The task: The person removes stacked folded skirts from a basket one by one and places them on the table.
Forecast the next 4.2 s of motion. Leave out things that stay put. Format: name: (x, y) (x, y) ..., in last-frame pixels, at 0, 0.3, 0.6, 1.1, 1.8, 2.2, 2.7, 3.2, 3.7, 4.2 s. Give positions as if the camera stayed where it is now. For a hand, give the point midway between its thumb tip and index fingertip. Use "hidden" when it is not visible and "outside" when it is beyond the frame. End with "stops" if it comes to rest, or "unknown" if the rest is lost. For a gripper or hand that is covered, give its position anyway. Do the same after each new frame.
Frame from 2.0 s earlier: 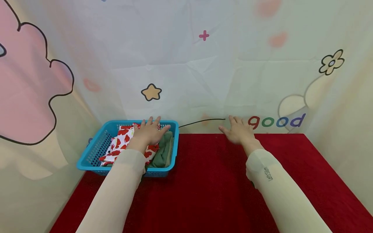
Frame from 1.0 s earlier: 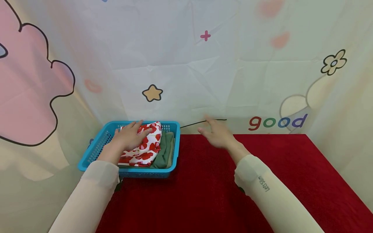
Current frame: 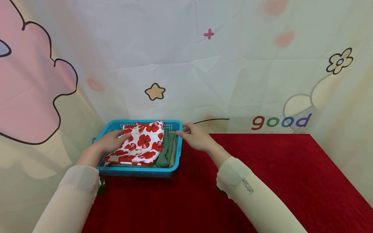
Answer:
white skirt with red flowers: (138, 144) (138, 144) (138, 144) (138, 143) (134, 144) (134, 143) (134, 142) (132, 138) (131, 135) (135, 131)
left hand: (133, 132) (128, 134) (127, 144) (126, 150) (122, 147) (123, 141) (121, 142) (122, 135) (120, 129) (125, 123)
right hand: (182, 129) (174, 129) (167, 130) (161, 136) (160, 139) (161, 137) (161, 135) (161, 131) (161, 128) (167, 123)

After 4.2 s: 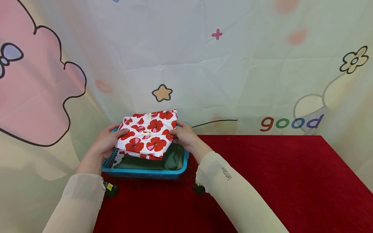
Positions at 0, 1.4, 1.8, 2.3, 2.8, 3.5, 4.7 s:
white skirt with red flowers: (148, 134) (187, 127) (200, 129) (218, 132) (227, 142) (234, 156) (235, 157)
left hand: (133, 124) (169, 118) (182, 120) (198, 123) (207, 133) (214, 153) (220, 162)
right hand: (174, 125) (210, 118) (223, 120) (237, 123) (243, 132) (251, 142) (247, 142)

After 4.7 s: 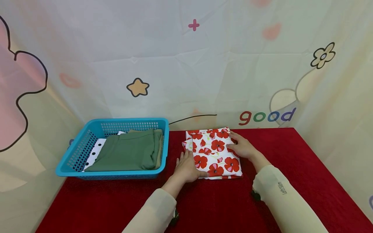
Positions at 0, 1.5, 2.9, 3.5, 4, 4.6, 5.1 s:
left hand: (201, 158) (191, 144) (140, 133) (123, 139) (110, 148) (107, 154) (108, 153)
right hand: (226, 137) (205, 130) (168, 135) (160, 138) (152, 140) stops

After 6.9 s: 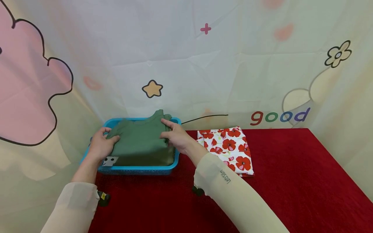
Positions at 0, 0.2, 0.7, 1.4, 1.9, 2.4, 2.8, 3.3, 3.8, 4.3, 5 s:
dark green folded skirt: (140, 137) (142, 133) (153, 127) (173, 125) (192, 126) (209, 131) (217, 135) (223, 141) (225, 146) (226, 151) (226, 152)
left hand: (124, 132) (126, 130) (135, 123) (152, 123) (171, 124) (186, 127) (194, 131) (201, 136) (203, 141) (204, 147) (202, 145)
right hand: (164, 126) (167, 125) (178, 121) (197, 119) (214, 121) (229, 126) (235, 129) (240, 135) (241, 140) (244, 144) (249, 141)

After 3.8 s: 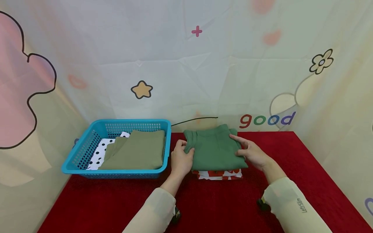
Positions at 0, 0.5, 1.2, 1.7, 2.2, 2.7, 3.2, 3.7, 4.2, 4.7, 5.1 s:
left hand: (193, 143) (194, 149) (192, 147) (197, 144) (190, 140) (169, 136) (151, 137) (135, 140) (122, 148) (116, 155) (120, 154)
right hand: (231, 142) (233, 146) (238, 143) (232, 137) (211, 134) (197, 133) (182, 135) (166, 140) (155, 140) (150, 144) (151, 146)

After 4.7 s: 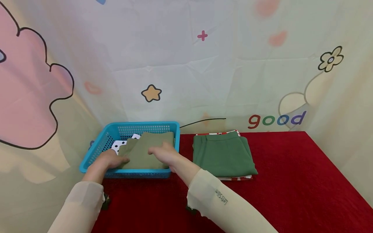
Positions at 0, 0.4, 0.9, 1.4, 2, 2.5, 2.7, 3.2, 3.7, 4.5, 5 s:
light olive folded skirt: (145, 151) (145, 151) (141, 149) (141, 146) (141, 145) (138, 150) (138, 150) (140, 142) (144, 140) (153, 136) (163, 133)
left hand: (128, 156) (131, 155) (127, 150) (127, 144) (127, 142) (128, 141) (130, 141) (129, 135) (131, 132) (138, 129) (147, 126)
right hand: (160, 145) (161, 146) (158, 148) (159, 147) (159, 145) (162, 146) (162, 146) (165, 143) (168, 140) (177, 137) (186, 135)

